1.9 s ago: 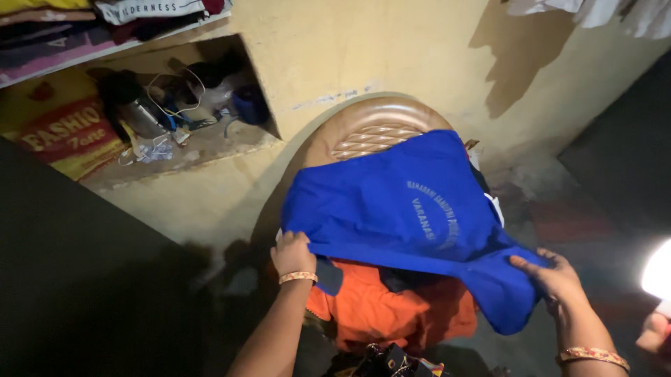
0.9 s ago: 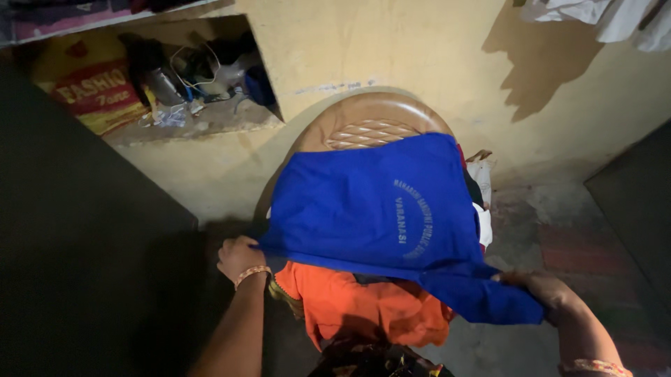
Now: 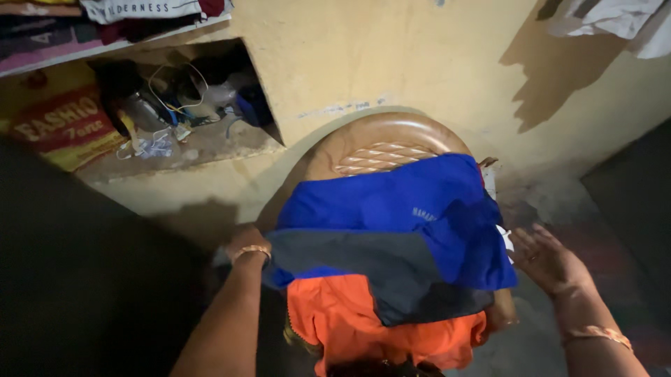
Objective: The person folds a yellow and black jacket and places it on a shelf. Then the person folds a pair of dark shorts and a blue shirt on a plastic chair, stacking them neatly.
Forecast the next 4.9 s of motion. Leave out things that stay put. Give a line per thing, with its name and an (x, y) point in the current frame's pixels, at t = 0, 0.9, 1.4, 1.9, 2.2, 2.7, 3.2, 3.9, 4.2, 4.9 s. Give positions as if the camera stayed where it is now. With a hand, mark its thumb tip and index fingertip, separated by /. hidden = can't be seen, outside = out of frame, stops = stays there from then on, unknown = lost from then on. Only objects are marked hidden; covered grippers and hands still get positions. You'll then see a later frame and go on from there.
blue and grey shirt: (383, 225) (391, 232) (397, 240) (396, 242) (392, 240) (394, 232) (397, 232) (389, 226) (389, 221) (382, 225)
left hand: (261, 239)/(253, 232) (383, 253)/(376, 244) (457, 265)/(454, 239) (447, 228)/(439, 223) (439, 222)/(439, 212) (434, 254)/(447, 252) (395, 258)/(404, 249) (288, 265)/(269, 253) (277, 260)/(272, 266) (248, 254)/(243, 262)
right hand: (543, 239)/(528, 230) (499, 271)/(502, 277) (496, 260)/(500, 261) (486, 225)/(481, 226) (492, 214)/(487, 212) (506, 260)/(494, 251) (486, 275)/(484, 262) (424, 254)/(425, 236) (394, 261)/(391, 238) (371, 281)/(366, 259)

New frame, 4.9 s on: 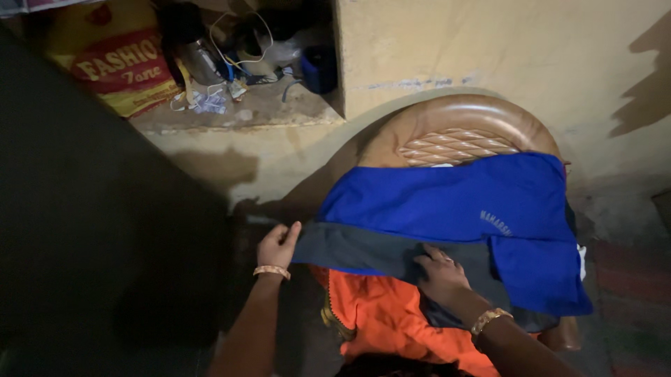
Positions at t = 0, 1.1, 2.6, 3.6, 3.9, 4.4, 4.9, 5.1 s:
blue and grey shirt: (440, 225) (452, 238) (463, 235) (449, 243) (455, 241) (464, 251) (449, 254) (445, 254)
left hand: (296, 230)/(289, 237) (360, 244)/(368, 232) (491, 199)/(474, 189) (501, 221)/(518, 192) (498, 216)/(508, 171) (481, 223)/(498, 203) (387, 206)/(390, 204) (358, 214)/(357, 214)
right hand: (419, 282)/(416, 258) (488, 301)/(489, 276) (531, 214)/(550, 185) (525, 227)/(517, 198) (522, 228)/(522, 182) (550, 221)/(550, 201) (562, 222)/(549, 204) (569, 226)/(557, 209)

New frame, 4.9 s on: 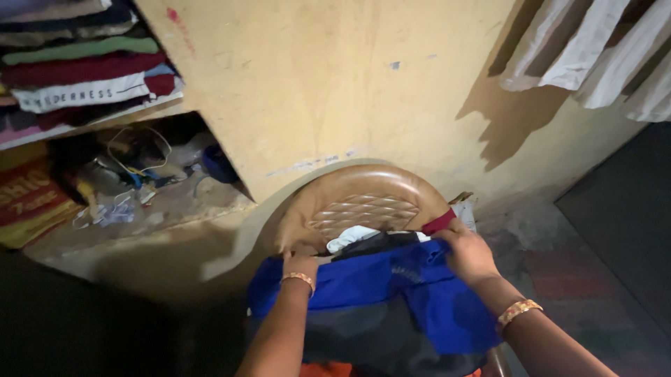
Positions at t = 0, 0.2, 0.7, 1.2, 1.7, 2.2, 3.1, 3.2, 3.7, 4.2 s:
blue and grey shirt: (372, 302) (368, 303) (364, 310) (359, 317) (364, 313) (364, 307) (370, 312) stops
left hand: (311, 264)/(315, 261) (284, 281)/(285, 281) (278, 318)/(269, 312) (432, 300)/(431, 277) (441, 305)/(440, 298) (436, 310)/(435, 306) (421, 290)/(412, 282) (420, 286)/(410, 281) (419, 307)/(412, 293) (413, 291)/(406, 273)
right hand: (449, 252)/(435, 238) (455, 254)/(442, 242) (449, 275)/(450, 262) (439, 293)/(440, 277) (457, 286)/(465, 279) (463, 302)/(476, 288) (491, 310)/(478, 297) (485, 307)/(478, 297) (473, 289)/(474, 291) (469, 279)/(471, 272)

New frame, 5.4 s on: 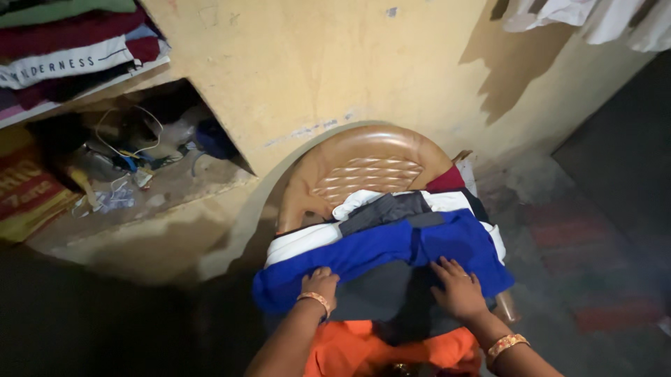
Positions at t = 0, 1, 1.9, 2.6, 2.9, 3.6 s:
blue and grey shirt: (383, 270) (382, 268) (376, 275) (376, 276) (386, 283) (361, 280)
left hand: (333, 297)/(337, 280) (337, 299)/(334, 279) (254, 284)/(262, 280) (250, 282)/(262, 277) (257, 279)/(265, 278) (247, 278)/(249, 267)
right hand: (434, 290)/(433, 261) (408, 303)/(409, 273) (329, 320)/(341, 306) (319, 322)/(322, 321) (305, 329)/(310, 323) (290, 319)/(290, 322)

